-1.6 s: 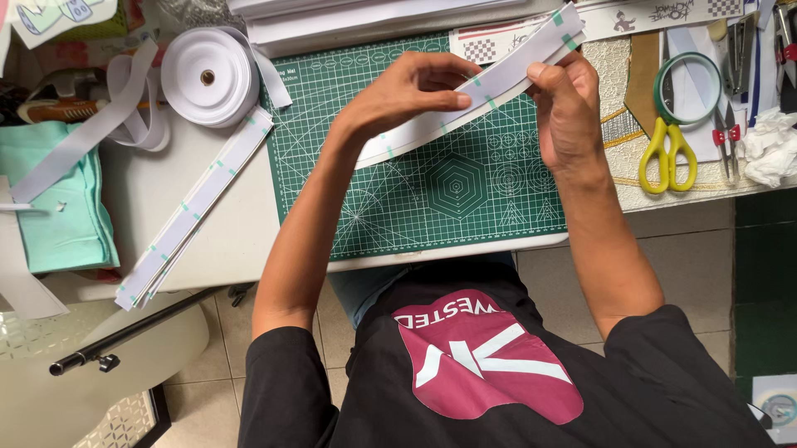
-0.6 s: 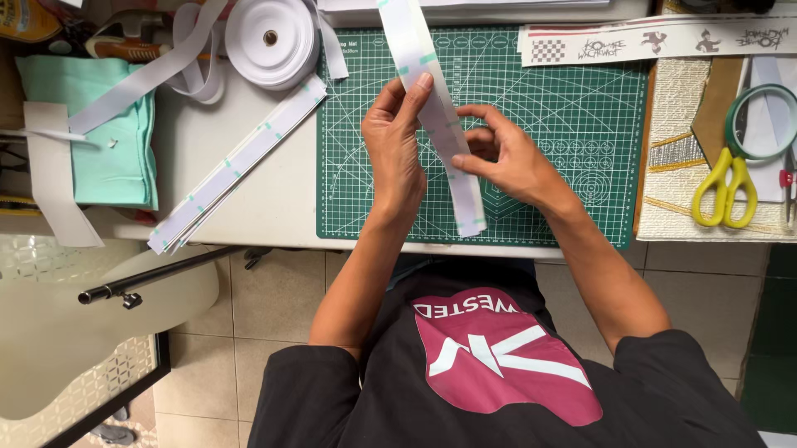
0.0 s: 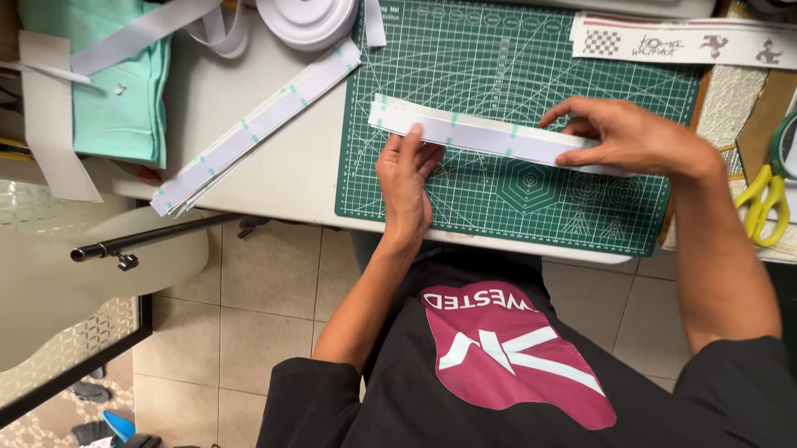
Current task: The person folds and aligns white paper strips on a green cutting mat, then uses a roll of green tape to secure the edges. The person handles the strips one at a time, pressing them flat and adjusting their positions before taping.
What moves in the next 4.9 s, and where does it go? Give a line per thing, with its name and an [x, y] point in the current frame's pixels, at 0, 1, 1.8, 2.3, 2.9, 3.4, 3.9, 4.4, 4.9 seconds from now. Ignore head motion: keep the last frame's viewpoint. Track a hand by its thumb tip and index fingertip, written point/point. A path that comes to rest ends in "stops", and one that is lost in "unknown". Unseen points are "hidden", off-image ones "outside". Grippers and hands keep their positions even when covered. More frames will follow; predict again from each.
white ribbon and paper strip with green tape tabs: [504, 141] [506, 141] [505, 144] [505, 143] [508, 143] [507, 144] [509, 140] [523, 146] [515, 159]
left hand: [415, 128]/[427, 127] [448, 138]/[444, 131] [446, 136]/[443, 130] [447, 138]/[444, 130] [451, 140]/[447, 132] [448, 140]/[446, 134] [427, 128]/[438, 127] [443, 123]/[438, 112] [450, 168]/[452, 160]
right hand: [558, 162]/[545, 123] [460, 143]/[452, 99] [465, 128]/[463, 121] [465, 126]/[465, 122] [460, 128]/[465, 124] [459, 131]/[462, 127] [464, 138]/[457, 108] [478, 146]/[469, 100] [535, 130]/[535, 118]

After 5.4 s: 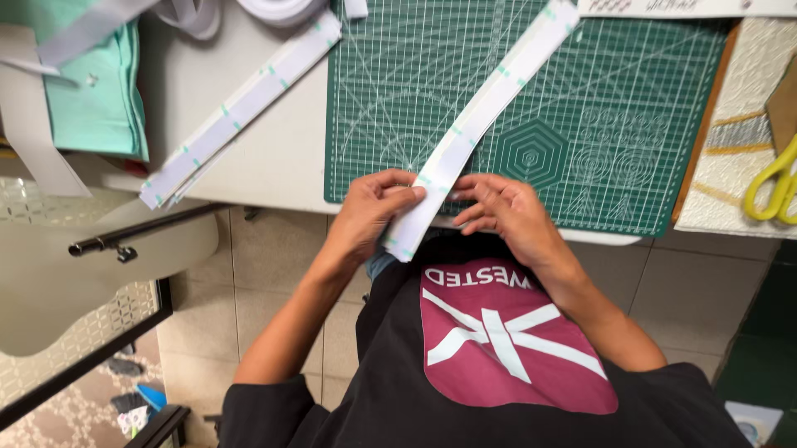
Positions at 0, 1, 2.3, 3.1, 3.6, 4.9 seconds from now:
white ribbon and paper strip with green tape tabs: [473, 122] [505, 115] [512, 113] [515, 114] [517, 118] [512, 120]
left hand: [420, 194]/[423, 185] [496, 171]/[500, 174] [515, 178]/[518, 172] [517, 182]/[520, 176] [519, 187]/[525, 185] [514, 156]/[517, 151]
right hand: [479, 187]/[457, 185] [529, 178]/[518, 173] [534, 183]/[532, 174] [530, 184]/[529, 178] [530, 184]/[528, 185] [516, 187]/[512, 183]

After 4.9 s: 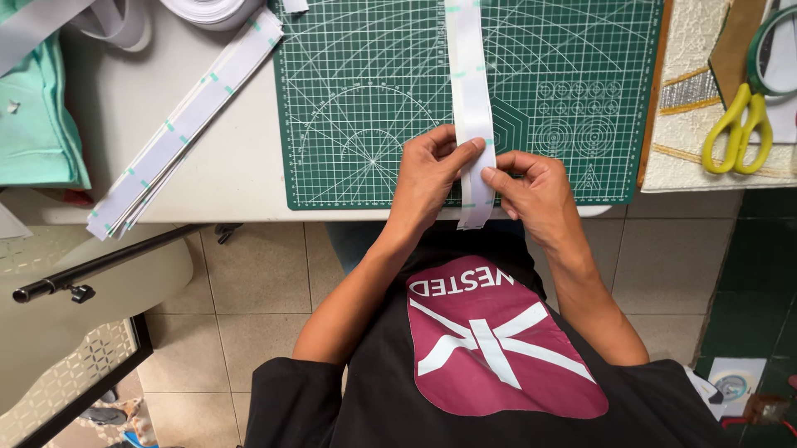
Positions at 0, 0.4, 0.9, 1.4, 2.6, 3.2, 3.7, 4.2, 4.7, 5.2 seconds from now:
white ribbon and paper strip with green tape tabs: [472, 106] [467, 115] [472, 117] [476, 122] [481, 128] [476, 132] stops
left hand: [479, 141]/[481, 136] [477, 144]/[478, 139] [481, 147]/[482, 140] [486, 152]/[487, 144] [473, 144]/[479, 143] [461, 160]/[468, 149] [449, 178]/[449, 168] [449, 173]/[447, 158] [447, 170]/[450, 159] [451, 165]/[453, 159]
right hand: [485, 172]/[482, 169] [507, 159]/[503, 145] [504, 153]/[499, 143] [502, 154]/[499, 150] [493, 155]/[492, 161] [493, 162]/[490, 155] [480, 160]/[479, 157] stops

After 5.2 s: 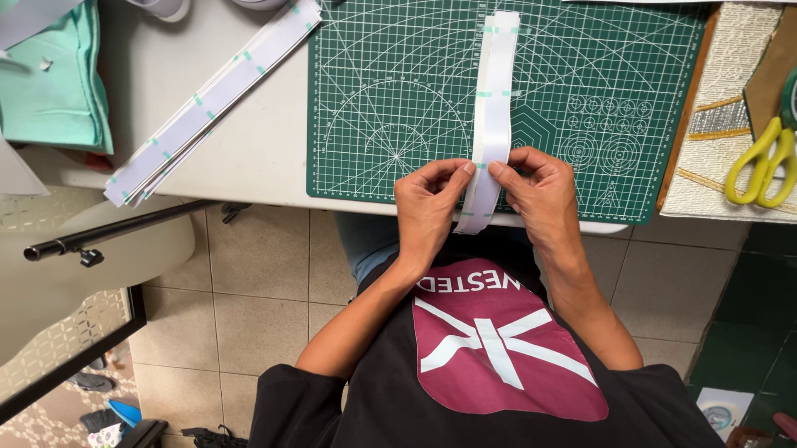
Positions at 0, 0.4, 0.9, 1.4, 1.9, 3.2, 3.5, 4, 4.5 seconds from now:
left hand: [469, 168]/[471, 163] [471, 165]/[474, 161] [484, 175]/[485, 175] [487, 112]/[485, 100] [500, 125]/[499, 114] [500, 129]/[499, 119] stops
right hand: [492, 166]/[491, 162] [493, 166]/[493, 163] [505, 155]/[495, 156] [495, 155]/[488, 157] [500, 145]/[497, 142] [520, 130]/[515, 122] [519, 130]/[515, 124] [517, 128]/[514, 132] [516, 128]/[512, 132]

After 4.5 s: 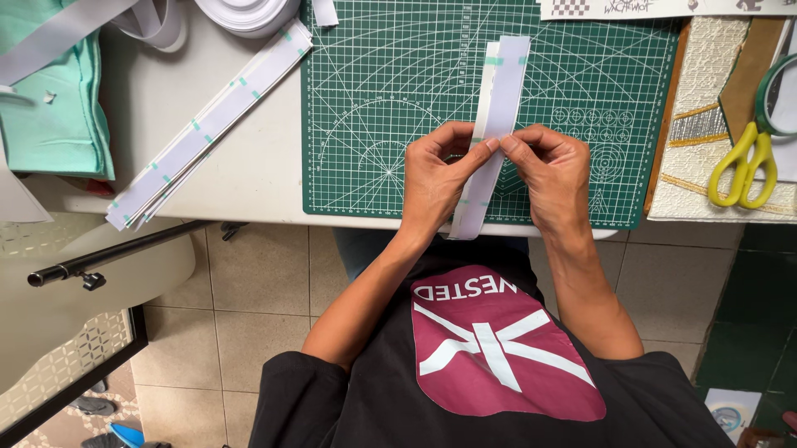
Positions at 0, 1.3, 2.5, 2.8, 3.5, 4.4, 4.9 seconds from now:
left hand: [494, 144]/[492, 135] [469, 150]/[468, 139] [453, 122]/[477, 119] [483, 82]/[489, 93] [493, 90]/[497, 89] [487, 85]/[490, 83] [492, 88]/[494, 81]
right hand: [505, 140]/[502, 144] [500, 141]/[499, 147] [494, 143]/[494, 149] [492, 144]/[489, 148] [508, 94]/[504, 94] [521, 84]/[513, 77] [525, 83]/[516, 82]

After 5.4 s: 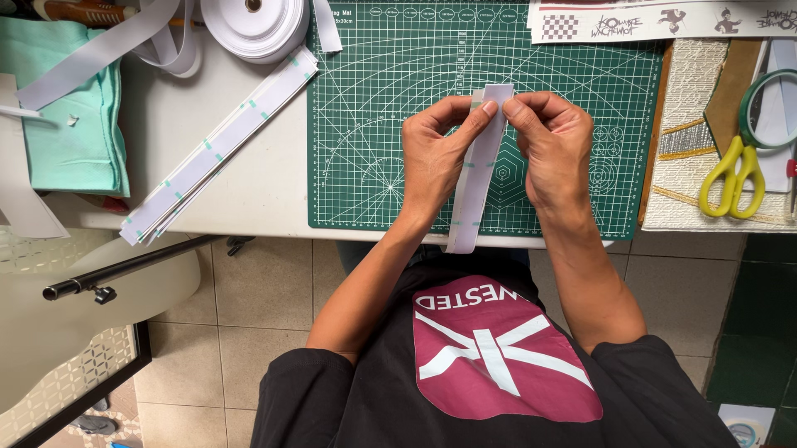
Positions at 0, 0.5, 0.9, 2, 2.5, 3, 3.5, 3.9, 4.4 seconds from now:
left hand: [493, 110]/[493, 105] [490, 109]/[493, 105] [494, 113]/[496, 110] [478, 114]/[471, 105] [475, 117]/[470, 107] [477, 119]/[474, 112] [465, 111]/[467, 104] [472, 109]/[479, 102] [476, 110]/[480, 107]
right hand: [510, 105]/[507, 105] [534, 97]/[514, 100] [507, 107]/[505, 109] [506, 109]/[506, 107] [506, 111]/[505, 106] [501, 111]/[499, 109] stops

